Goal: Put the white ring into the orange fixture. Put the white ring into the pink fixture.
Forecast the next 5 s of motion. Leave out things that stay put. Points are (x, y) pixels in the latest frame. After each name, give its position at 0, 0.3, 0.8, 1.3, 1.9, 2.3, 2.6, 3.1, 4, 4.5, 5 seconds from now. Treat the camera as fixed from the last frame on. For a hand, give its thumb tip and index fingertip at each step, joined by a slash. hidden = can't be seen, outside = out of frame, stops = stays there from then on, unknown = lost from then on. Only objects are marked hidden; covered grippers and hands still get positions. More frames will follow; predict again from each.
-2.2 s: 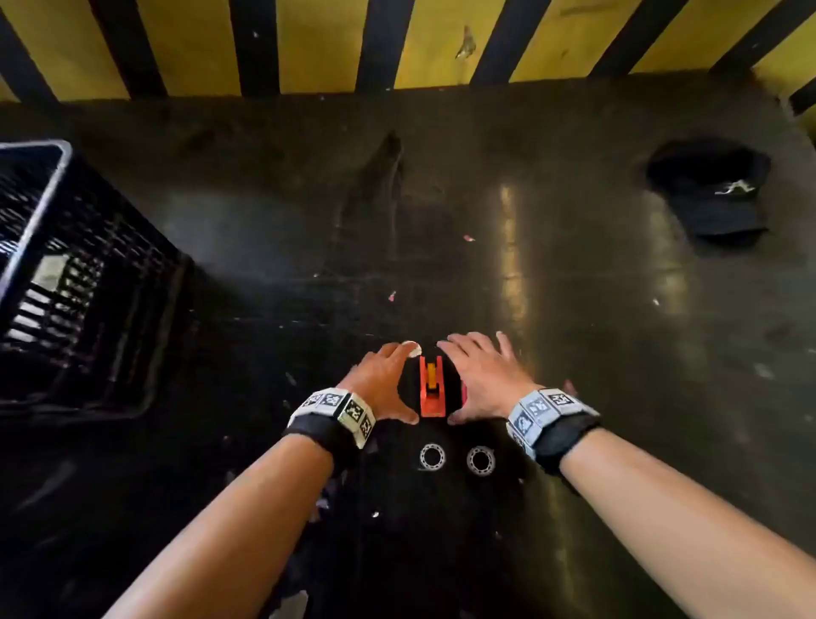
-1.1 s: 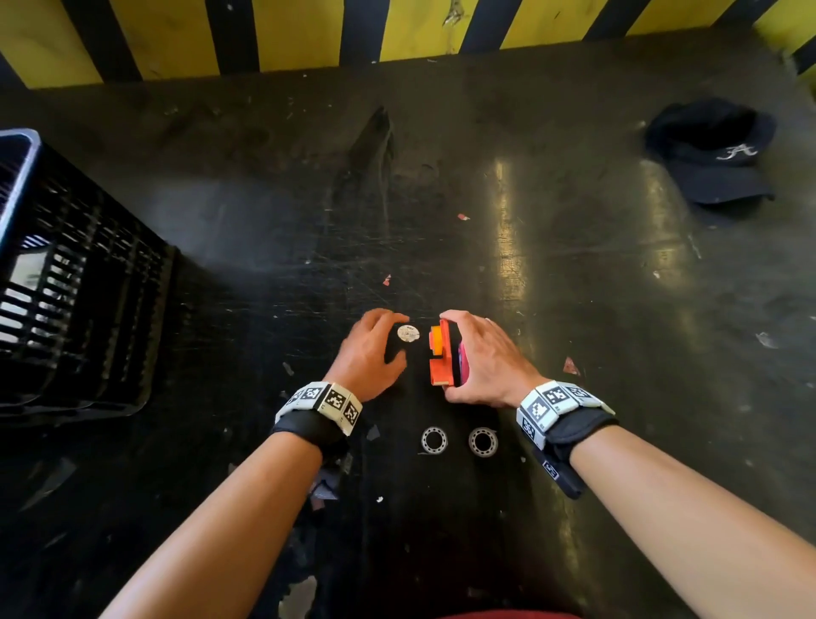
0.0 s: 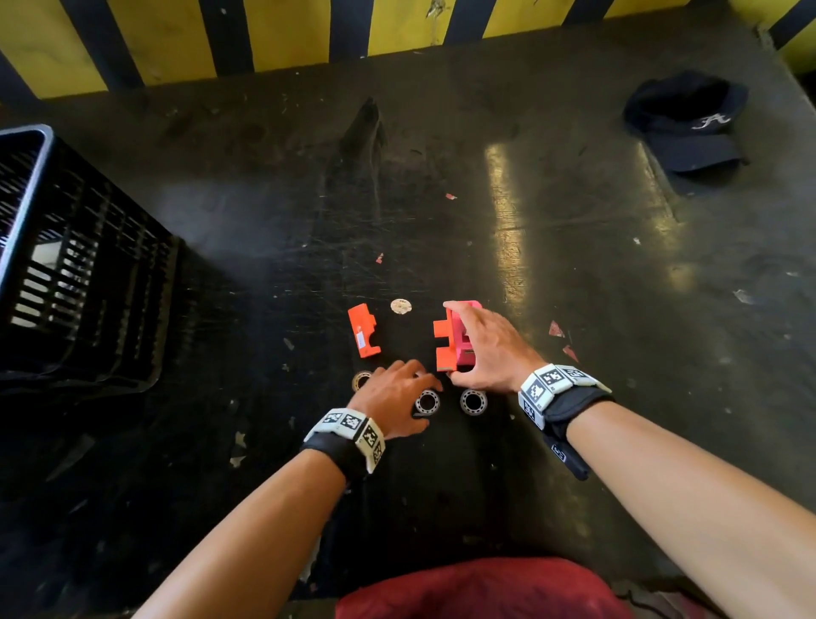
orange tape dispenser body: (446, 342) (452, 338) (437, 346) (433, 350) (423, 318) (428, 310) (435, 312) (441, 322) (434, 329) (434, 320) (429, 326)
orange dispenser side cover: (363, 331) (363, 331) (363, 331) (363, 331) (365, 326) (403, 301) (411, 305) (415, 316) (420, 325) (423, 316) (415, 324)
white tape roll with spoked core: (426, 402) (418, 358) (416, 326) (428, 330) (418, 300) (426, 297) (433, 296) (438, 303) (433, 309) (436, 298) (429, 301)
left hand: (427, 418)/(439, 381) (422, 363)/(419, 351) (413, 322)/(414, 314) (424, 321)/(425, 321) (376, 359)/(362, 298) (411, 328)/(408, 283) (418, 330)/(415, 282) (422, 333)/(417, 290) (427, 338)/(425, 299) (431, 304)/(422, 274) (435, 310)/(432, 296)
right hand: (448, 377)/(449, 303) (451, 375)/(456, 300) (433, 381)/(437, 299) (432, 381)/(428, 315) (424, 348)/(423, 289) (430, 337)/(425, 287) (439, 336)/(434, 286) (443, 344)/(439, 294) (434, 347)/(435, 302) (436, 345)/(439, 280) (430, 353)/(433, 278)

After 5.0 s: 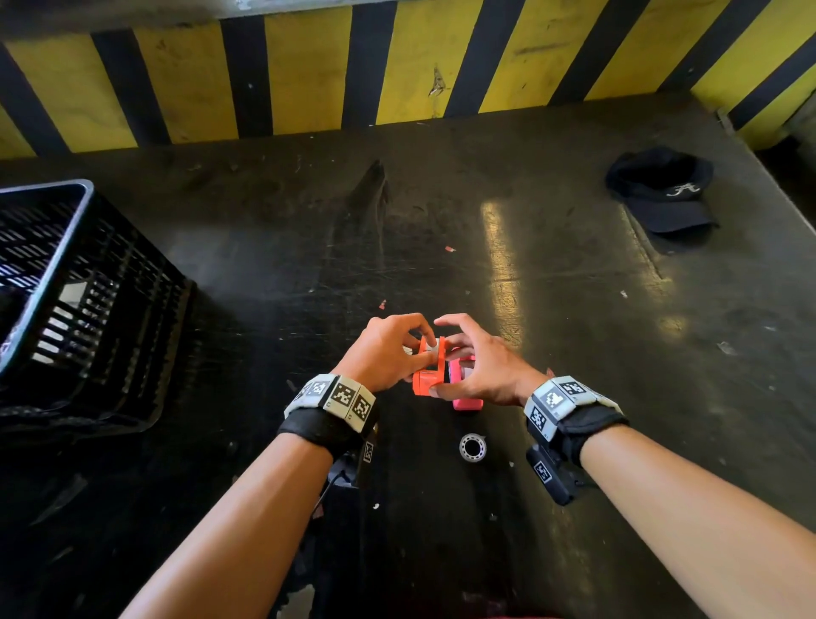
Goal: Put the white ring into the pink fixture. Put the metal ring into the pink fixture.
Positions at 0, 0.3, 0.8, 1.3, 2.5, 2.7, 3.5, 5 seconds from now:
orange dispenser side cover: (418, 368) (418, 367) (418, 369) (419, 364) (418, 357) stops
pink tape dispenser: (465, 383) (465, 383) (465, 383) (465, 383) (465, 377) (464, 376) (454, 359) (460, 359)
thin white tape ring: hidden hidden hidden hidden (468, 369) (466, 368) (456, 349) (431, 383)
left hand: (436, 355)/(434, 342) (433, 358)/(429, 351) (429, 389)/(429, 380) (426, 363)/(422, 332) (425, 401)/(418, 326) (421, 400)/(418, 330) (458, 362)/(455, 338) (436, 398)/(434, 375)
right hand: (431, 396)/(435, 324) (431, 393)/(435, 323) (431, 395)/(439, 342) (431, 392)/(438, 339) (469, 413)/(467, 336) (468, 410)/(465, 341) (453, 394)/(458, 326) (451, 375)/(461, 373)

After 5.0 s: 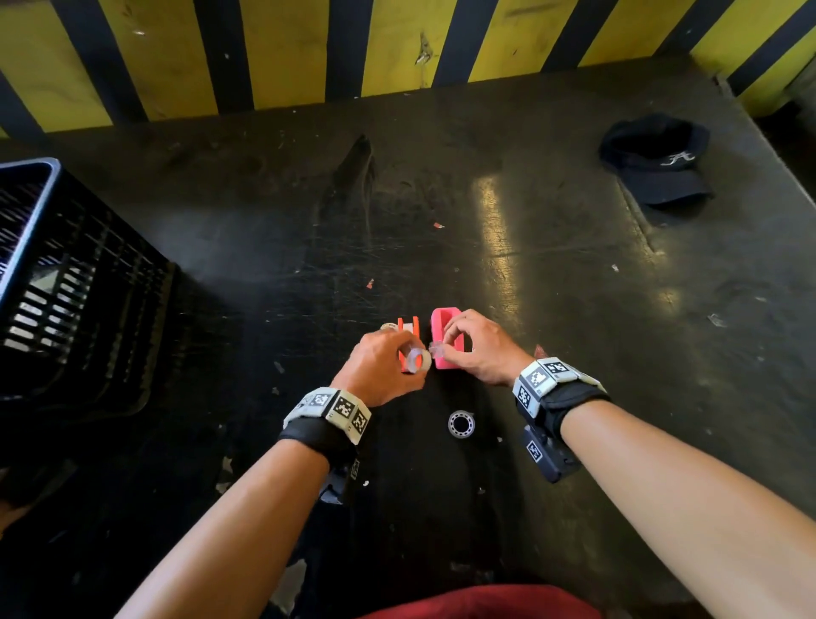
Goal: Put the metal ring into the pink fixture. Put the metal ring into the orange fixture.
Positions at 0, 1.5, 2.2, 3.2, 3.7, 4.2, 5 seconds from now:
white tape roll with spoked core: (460, 424) (431, 355) (436, 353) (441, 320) (436, 328) (439, 325) (431, 331)
thin white tape ring: (417, 361) (406, 413) stops
left hand: (423, 376)/(421, 353) (431, 372)/(431, 342) (435, 370)/(435, 340) (442, 340)/(441, 307) (437, 349)/(431, 307) (438, 323)/(439, 317) (431, 370)/(430, 363)
right hand: (438, 352)/(448, 351) (448, 357)/(450, 358) (446, 353)/(445, 350) (441, 373)/(442, 297) (435, 380)/(441, 312) (440, 378)/(443, 312) (429, 381)/(435, 321)

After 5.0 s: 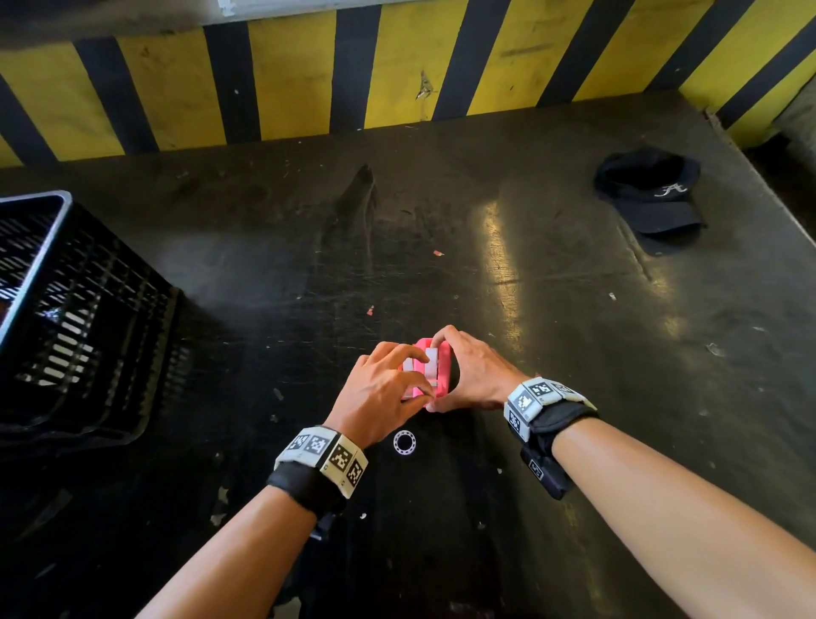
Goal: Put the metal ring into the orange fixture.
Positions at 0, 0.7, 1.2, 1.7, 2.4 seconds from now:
white tape roll with spoked core: (430, 361) (436, 361) (443, 351) (447, 364) (447, 364)
left hand: (430, 401)/(429, 393) (436, 402)/(426, 334) (397, 402)/(389, 330) (363, 446)/(359, 407) (353, 455)/(348, 431)
right hand: (427, 412)/(434, 351) (433, 414)/(438, 343) (445, 396)/(442, 326) (439, 414)/(441, 334) (404, 450)/(387, 440)

